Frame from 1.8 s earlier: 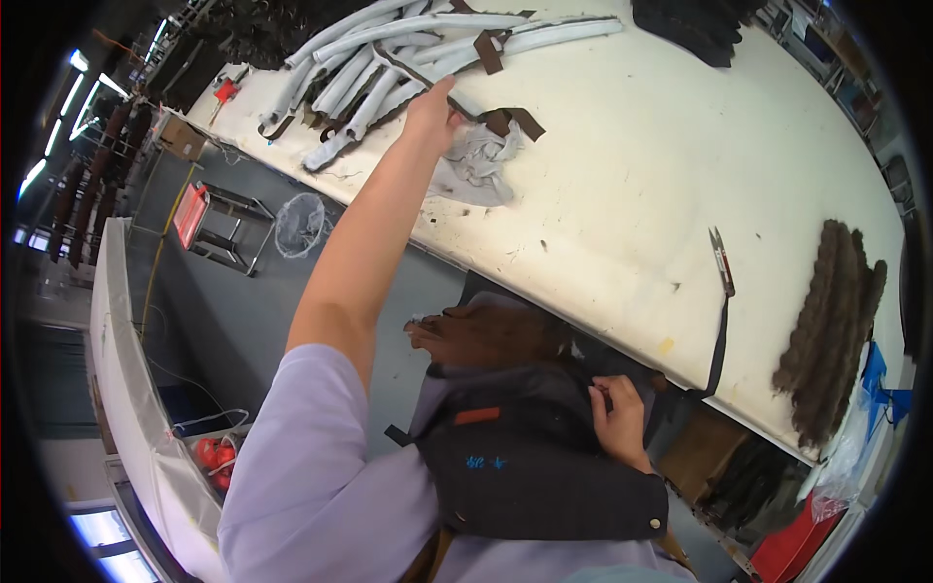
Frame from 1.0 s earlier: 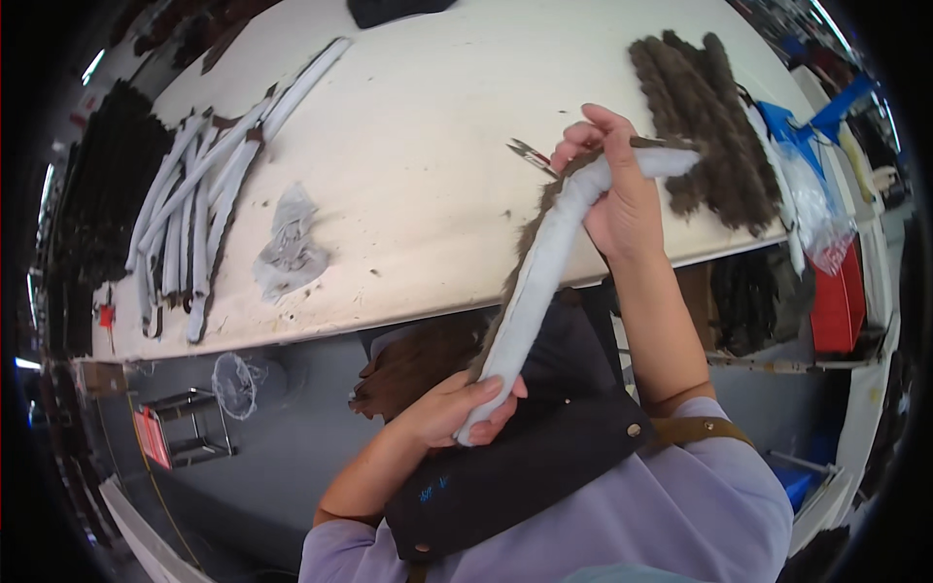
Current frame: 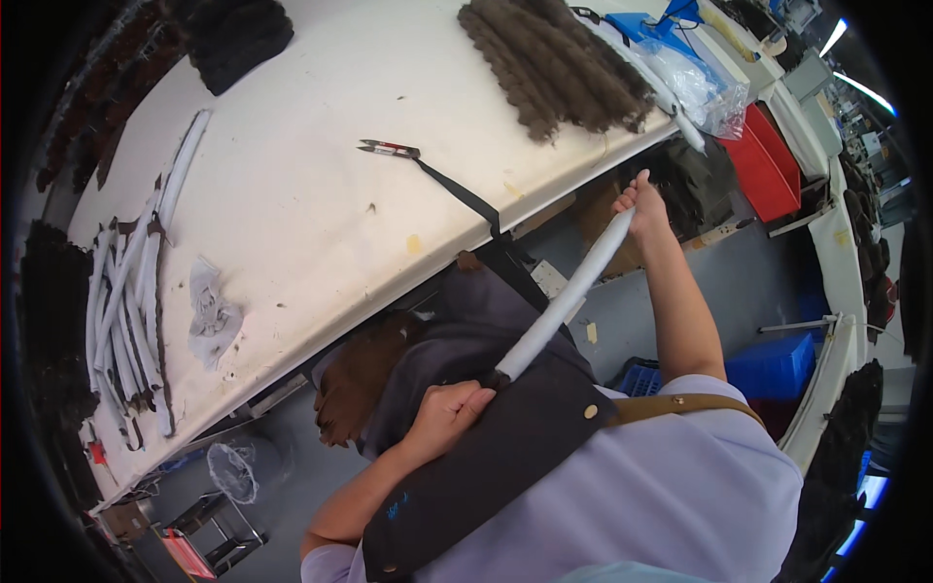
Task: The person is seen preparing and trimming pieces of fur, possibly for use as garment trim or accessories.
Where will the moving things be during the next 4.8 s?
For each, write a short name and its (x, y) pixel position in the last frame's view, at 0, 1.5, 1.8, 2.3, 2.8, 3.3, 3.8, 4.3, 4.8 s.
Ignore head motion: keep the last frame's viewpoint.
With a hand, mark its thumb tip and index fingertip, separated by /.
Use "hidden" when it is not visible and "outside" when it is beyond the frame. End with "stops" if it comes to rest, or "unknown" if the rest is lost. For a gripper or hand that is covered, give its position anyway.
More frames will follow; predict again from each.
brown fur tube with white backing: (569, 299) (556, 287) (544, 297) (526, 309) (539, 294) (522, 293) (531, 286) (518, 288) (465, 296)
brown ribbon: (496, 380) hidden hidden hidden (449, 392) (490, 332) (496, 355) (434, 388) (438, 344)
left hand: (493, 391)/(473, 406) (489, 320)/(492, 353) (459, 367)/(462, 402) (446, 344)/(455, 377) (383, 412)/(400, 441) (493, 344)/(477, 353) (482, 398)/(462, 412) (378, 449)/(379, 476) (455, 356)/(434, 335)
right hand: (646, 168)/(634, 184) (571, 231)/(571, 246) (575, 231)/(575, 249) (552, 238)/(551, 243) (573, 231)/(572, 234) (555, 235)/(546, 249) (539, 242)/(535, 242) (542, 234)/(542, 240) (522, 153)/(488, 190)

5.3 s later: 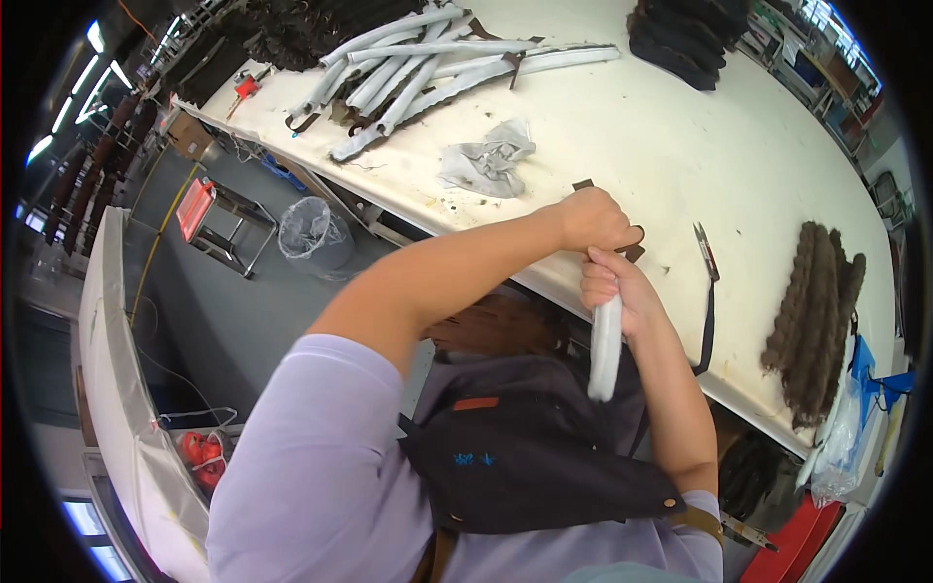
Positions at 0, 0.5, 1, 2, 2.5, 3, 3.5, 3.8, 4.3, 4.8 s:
brown fur tube with white backing: (606, 328) (614, 342) (652, 323) (626, 309) (640, 289) (703, 348) (719, 378) (712, 377) (675, 387) (621, 397)
brown ribbon: (630, 248) (639, 246) (616, 234) (612, 155) (615, 167) (620, 188) (573, 223) (573, 247) (546, 251) (583, 272)
left hand: (617, 244)/(614, 236) (620, 243)/(623, 237) (634, 281)/(656, 228) (597, 166)/(613, 173) (625, 178)/(602, 169) (577, 211)/(602, 183) (673, 246)/(681, 245) (702, 299)/(670, 343) (643, 344)/(640, 324) (655, 329)/(643, 383)
right hand: (593, 255)/(590, 264) (605, 338)/(596, 347) (664, 313)/(639, 319) (626, 415)/(629, 448) (686, 446)/(687, 452) (698, 381)/(716, 358) (713, 419)/(725, 385) (713, 421)/(685, 401) (697, 407)/(661, 395) (603, 383)/(603, 364)

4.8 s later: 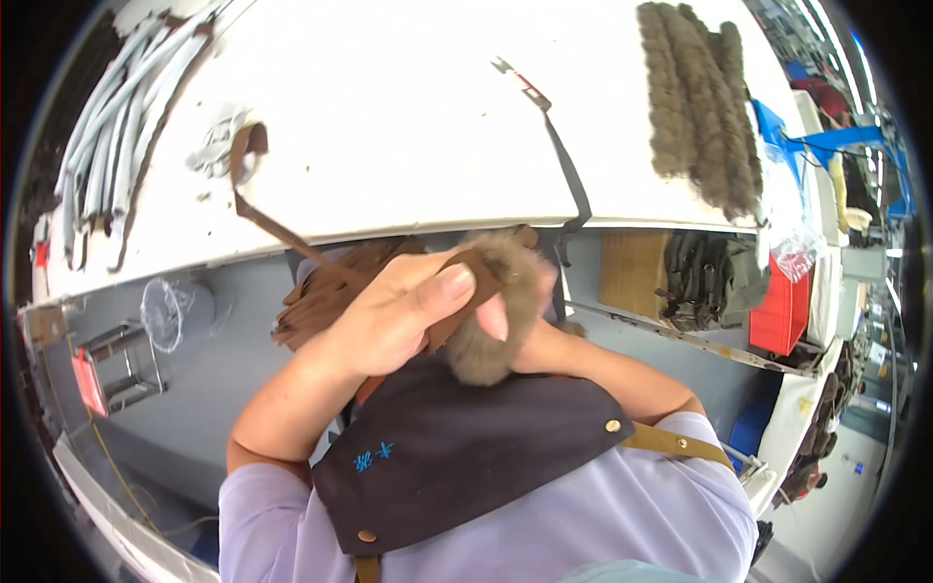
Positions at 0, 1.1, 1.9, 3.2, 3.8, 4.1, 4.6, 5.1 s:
brown fur tube with white backing: (493, 332) (442, 304) (421, 258) (429, 269) (438, 274) stops
brown ribbon: (313, 255) (305, 257) (311, 278) (321, 286) (311, 282) stops
thread snips on a black strap: (523, 85) hidden (479, 323) (486, 335) (490, 329) (496, 333) stops
left hand: (462, 267)/(500, 326) (408, 276)/(417, 316) (433, 323)/(445, 273) (420, 327)/(468, 344) (446, 346)/(474, 329) (463, 340)/(482, 300) (461, 355)/(477, 317) (458, 366)/(473, 328)
right hand: (474, 306)/(461, 282) (499, 414)/(482, 436) (501, 288)/(466, 354) (507, 304)/(479, 367) (507, 298)/(488, 355) (510, 304)/(493, 359) (514, 309)/(494, 370) (514, 310)/(491, 370)

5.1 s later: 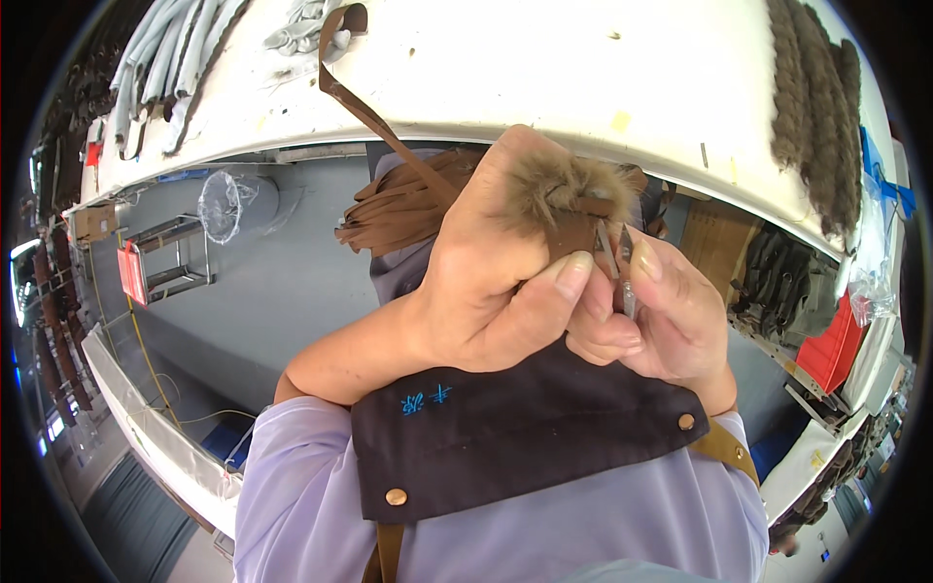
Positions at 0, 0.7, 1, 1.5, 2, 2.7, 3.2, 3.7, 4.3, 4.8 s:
brown fur tube with white backing: (566, 184) (573, 187) (569, 194) (573, 214) (597, 215) (629, 224) (609, 267) (606, 245) (586, 206) (586, 188)
brown ribbon: (401, 150) (406, 148) (407, 151) (405, 149) (408, 157) (384, 145) (392, 160) (413, 159) stops
thread snips on a black strap: (618, 270) (617, 272) (617, 276) (621, 245) (644, 237) (671, 229) (666, 188) (670, 169) (672, 267) (615, 264)
left hand: (571, 292)/(592, 252) (589, 283)/(603, 209) (590, 271)/(594, 264) (570, 280)/(574, 264) (563, 279)/(589, 269) (560, 217)/(557, 192) (550, 214)/(572, 226) (577, 223)/(579, 227) (552, 210)/(549, 229) (544, 227)/(576, 198)
right hand: (652, 239)/(604, 308) (646, 250)/(614, 310) (646, 245)/(609, 312) (640, 226)/(613, 283) (596, 255)/(588, 174) (612, 226)/(627, 204) (629, 219)/(618, 182) (621, 208)/(631, 165) (729, 242)/(630, 272) (649, 237)/(596, 307)

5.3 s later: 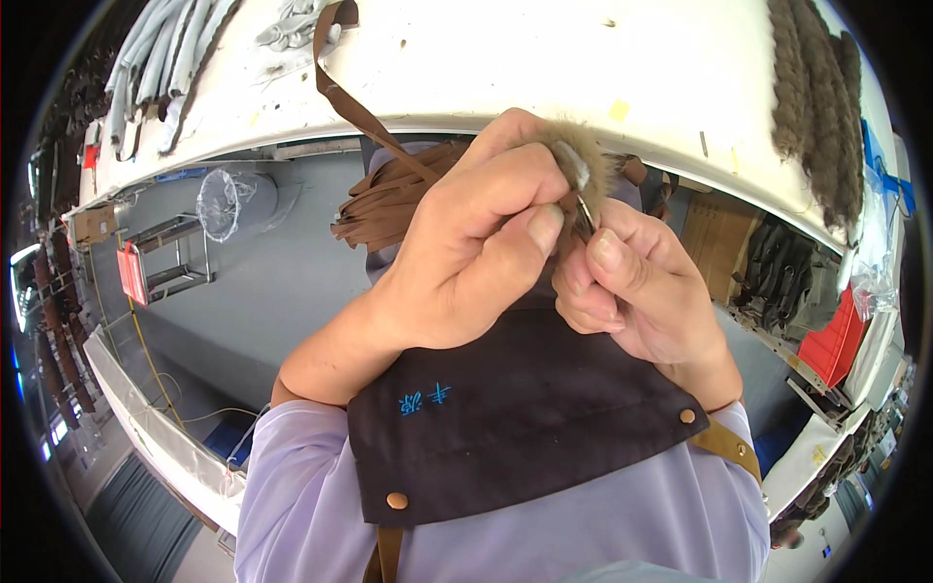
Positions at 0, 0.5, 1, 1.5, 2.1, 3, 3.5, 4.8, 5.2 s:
brown fur tube with white backing: (580, 172) (608, 264) (599, 271) (605, 268) (587, 197) (580, 172) (590, 208) (580, 179) (583, 166)
thread snips on a black strap: (595, 240) (679, 176) (679, 175) (658, 165) (652, 305) (606, 254) (682, 214) (632, 278) (611, 252)
left hand: (542, 220)/(551, 225) (529, 216)/(551, 227) (581, 236)/(546, 220) (563, 199)/(583, 222) (553, 204)/(563, 204) (562, 219)/(575, 217) (557, 189)/(572, 211) (533, 157)/(597, 154) (530, 179)/(584, 167)
right hand: (616, 229)/(593, 284) (584, 236)/(611, 172) (602, 223)/(624, 167) (602, 219)/(616, 168) (743, 269)/(601, 303) (636, 228)/(586, 287) (685, 203)/(635, 208) (679, 216)/(591, 288) (644, 217)/(581, 289)

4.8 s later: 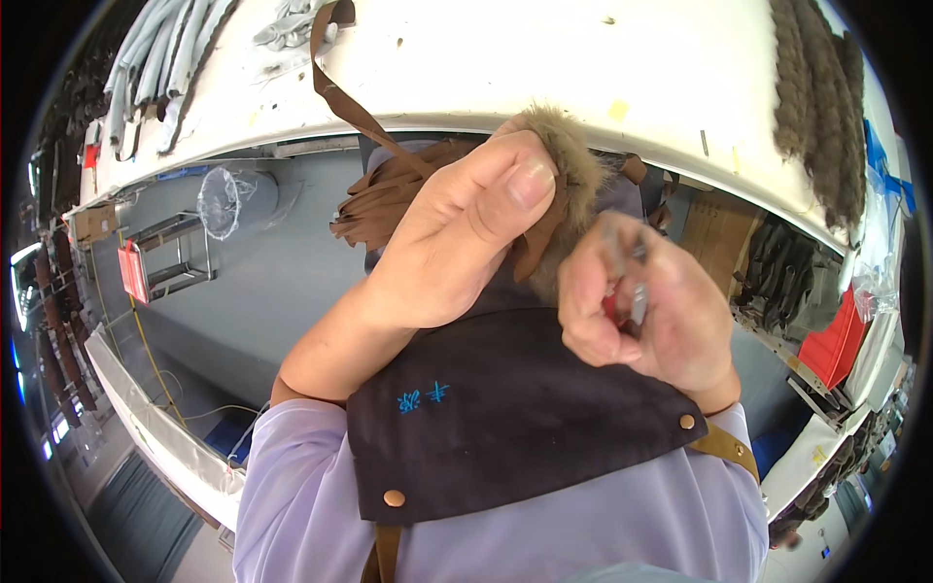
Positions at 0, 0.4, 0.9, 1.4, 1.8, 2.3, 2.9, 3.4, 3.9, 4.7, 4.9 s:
brown fur tube with white backing: (574, 182) (575, 166) (580, 163) (576, 226) (628, 231) (598, 194) hidden (819, 70) (822, 83) stops
brown ribbon: (398, 152) (401, 154) (404, 150) (401, 153) (349, 147) (417, 149) (369, 106) (353, 121) (397, 186) (420, 187) hidden
thread snips on a black strap: (627, 284) (605, 256) (596, 238) (665, 194) (686, 162) hidden hidden (818, 76) (710, 52) stops
left hand: (529, 159)/(595, 155) (526, 180)/(582, 167) (539, 188)/(583, 183) (493, 128)/(534, 180) (301, 37)/(356, 25) (613, 256)/(611, 220) (445, 72)/(479, 75) (445, 163)/(468, 78) (524, 198)/(523, 88) (331, 213)/(319, 181) (251, 100)/(252, 88)
right hand: (678, 219)/(588, 291) (642, 219)/(578, 292) (615, 218)/(585, 275) (653, 231)/(628, 215) (607, 202)/(624, 153) (670, 103)/(637, 96) unknown

